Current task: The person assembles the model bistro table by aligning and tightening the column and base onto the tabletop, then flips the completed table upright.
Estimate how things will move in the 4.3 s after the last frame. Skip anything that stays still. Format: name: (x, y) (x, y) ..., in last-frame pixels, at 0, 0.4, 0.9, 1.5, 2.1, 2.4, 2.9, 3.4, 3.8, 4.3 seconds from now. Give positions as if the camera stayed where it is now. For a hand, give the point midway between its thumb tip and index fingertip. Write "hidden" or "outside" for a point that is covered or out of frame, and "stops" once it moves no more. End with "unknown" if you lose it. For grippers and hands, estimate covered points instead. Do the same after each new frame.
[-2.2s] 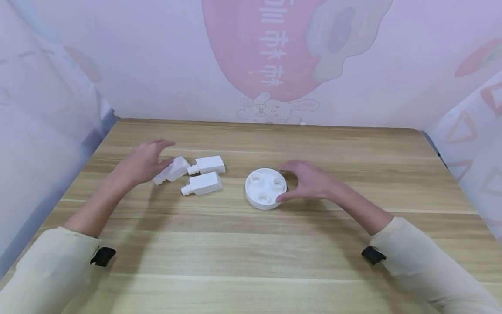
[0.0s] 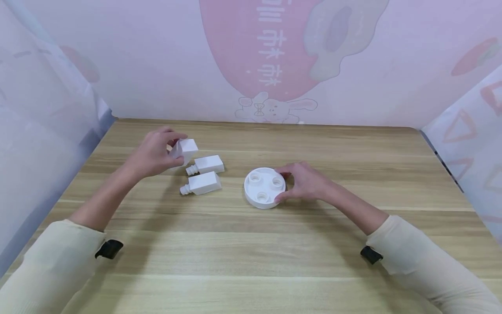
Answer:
white square threaded leg: (184, 152) (197, 152) (210, 153) (228, 156) (240, 160) (247, 165) (256, 177) (263, 180) (264, 186) (268, 190)
left hand: (177, 149) (189, 150) (201, 151) (218, 155) (228, 157) (235, 163) (247, 176) (252, 178) (253, 183) (262, 191)

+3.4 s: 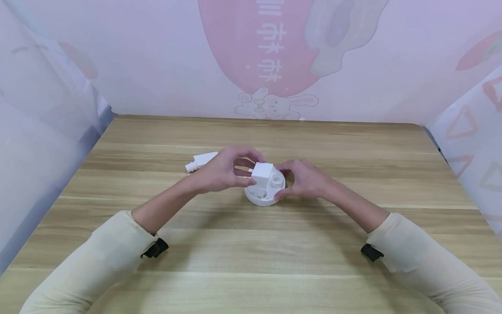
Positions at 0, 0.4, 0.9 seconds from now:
white square threaded leg: (262, 177) (263, 183) (267, 187)
left hand: (251, 175) (252, 180) (261, 188)

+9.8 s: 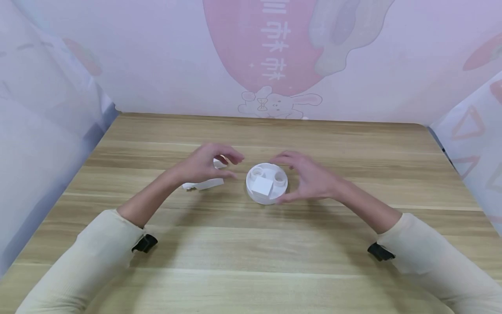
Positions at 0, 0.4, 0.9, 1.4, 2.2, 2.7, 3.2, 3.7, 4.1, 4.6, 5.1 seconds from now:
white square threaded leg: (262, 188) (262, 188) (262, 189) (270, 184) (273, 182) (281, 178) (284, 174) stops
white square threaded leg: (206, 183) (206, 183) (206, 183) (206, 183) (206, 183) (206, 179) (208, 178) (217, 175) (224, 170) (239, 168) (257, 176)
left hand: (231, 169) (223, 161) (222, 163) (220, 164) (212, 165) (209, 173) (209, 173) (214, 169) (217, 167) (229, 163) (248, 173)
right hand: (263, 182) (258, 193) (256, 190) (262, 184) (260, 180) (270, 175) stops

